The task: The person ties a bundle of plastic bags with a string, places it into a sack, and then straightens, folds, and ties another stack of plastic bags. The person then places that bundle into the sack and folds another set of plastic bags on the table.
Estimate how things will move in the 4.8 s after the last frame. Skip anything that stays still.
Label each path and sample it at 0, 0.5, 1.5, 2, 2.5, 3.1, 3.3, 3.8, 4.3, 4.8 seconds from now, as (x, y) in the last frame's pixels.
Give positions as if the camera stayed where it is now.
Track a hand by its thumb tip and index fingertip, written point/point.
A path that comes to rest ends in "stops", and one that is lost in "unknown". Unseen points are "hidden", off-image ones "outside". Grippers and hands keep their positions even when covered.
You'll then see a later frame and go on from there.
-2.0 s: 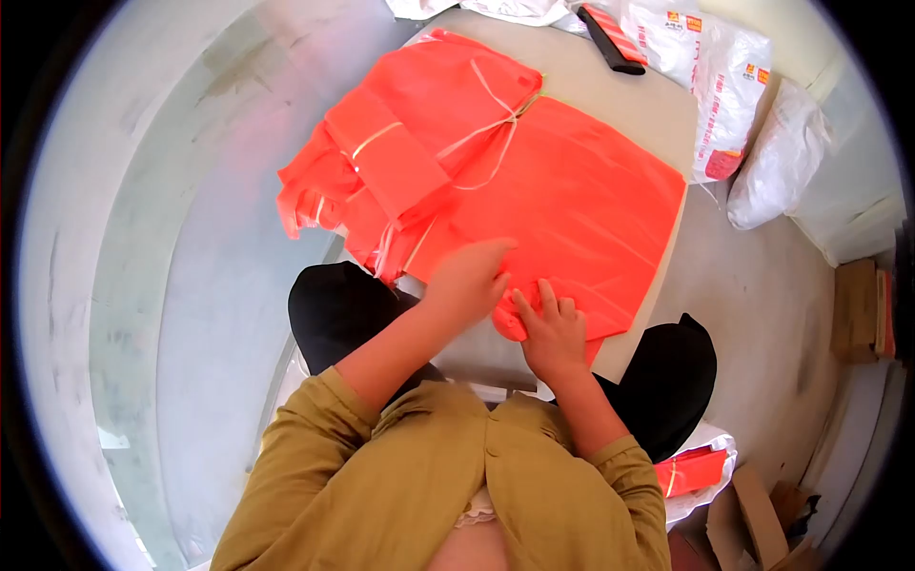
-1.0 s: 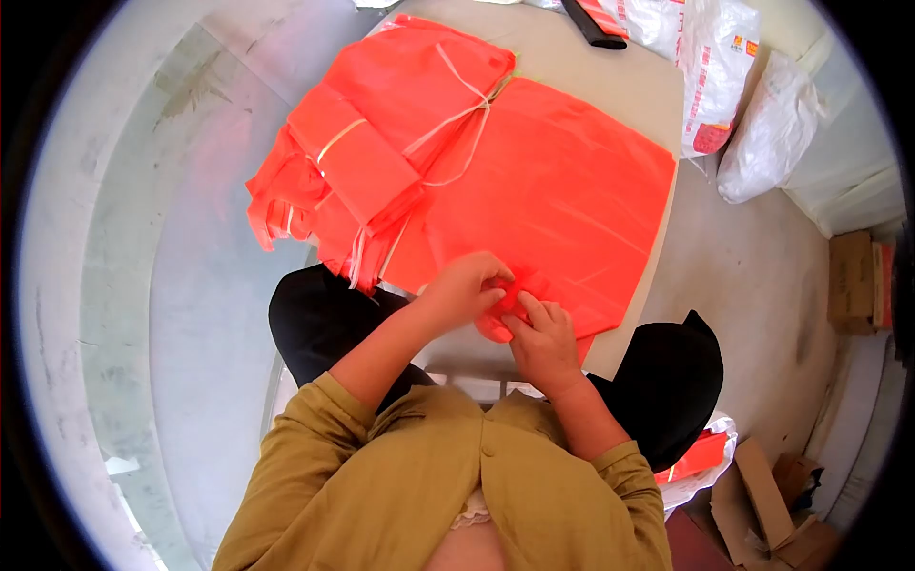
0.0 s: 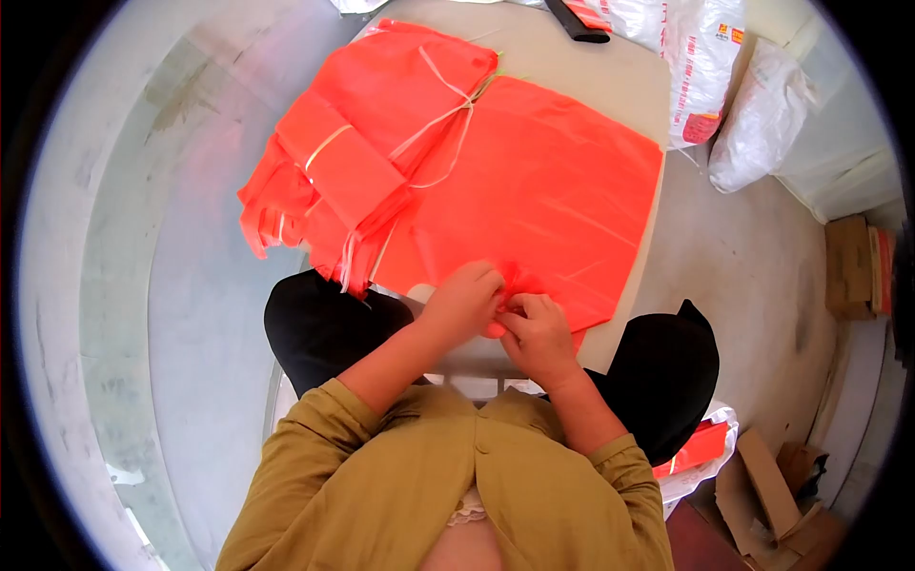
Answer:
stack of red plastic bags: (540, 198) (544, 196) (543, 197) (540, 194) (545, 199) (545, 231) (546, 239) (546, 229) stops
left hand: (496, 300)/(496, 287) (491, 302)/(499, 298) (480, 303)/(493, 288) (479, 298)/(499, 274) (485, 291)/(504, 268) (454, 327)/(463, 303) (452, 293)/(447, 276) (456, 274)/(444, 271) (451, 271)/(443, 259) (440, 269)/(426, 255)
right hand: (510, 328)/(505, 318) (508, 329)/(505, 320) (521, 291)/(525, 285) (517, 312)/(515, 276) (528, 304)/(519, 275) (559, 338)/(563, 336) (564, 298)/(571, 301) (584, 280)/(584, 266) (616, 305)/(614, 296) (621, 295)/(627, 292)

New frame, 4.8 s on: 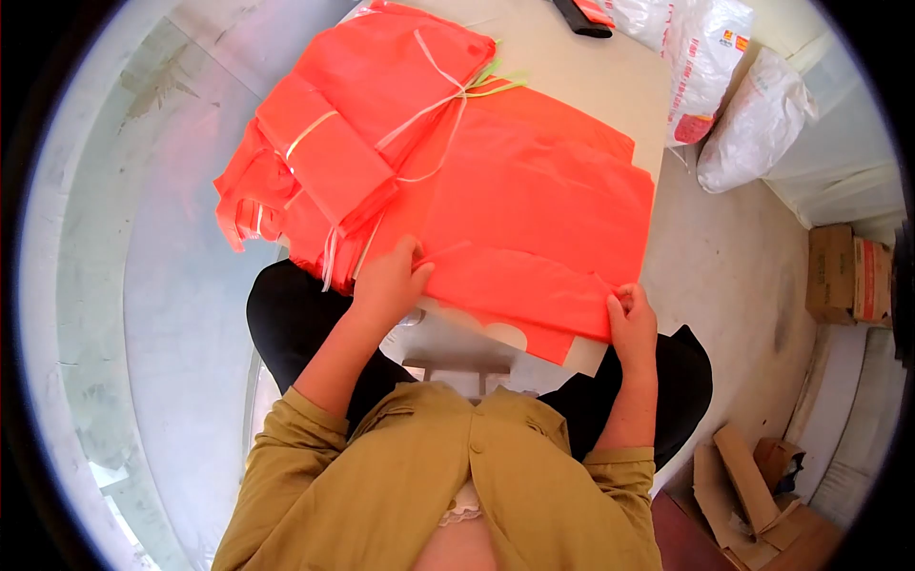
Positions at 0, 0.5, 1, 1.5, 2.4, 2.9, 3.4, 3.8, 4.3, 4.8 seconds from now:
stack of red plastic bags: (539, 228) (527, 239) (528, 235) (536, 258) (531, 271) (537, 271) stops
left hand: (428, 268)/(413, 252) (439, 303)/(451, 270) (437, 296)/(459, 269) (432, 321)/(448, 301) (438, 243)/(435, 224) (435, 240)/(432, 227) (470, 260)/(477, 227) (513, 280)/(529, 240) (504, 278)/(523, 236) (437, 320)/(464, 273)
right hand: (612, 299)/(618, 295) (591, 343)/(584, 314) (592, 335)/(586, 305) (606, 353)/(591, 332) (617, 293)/(624, 286) (625, 286)/(628, 278) (544, 298)/(554, 260) (511, 280)/(530, 232) (595, 287)/(615, 247) (605, 351)/(598, 311)

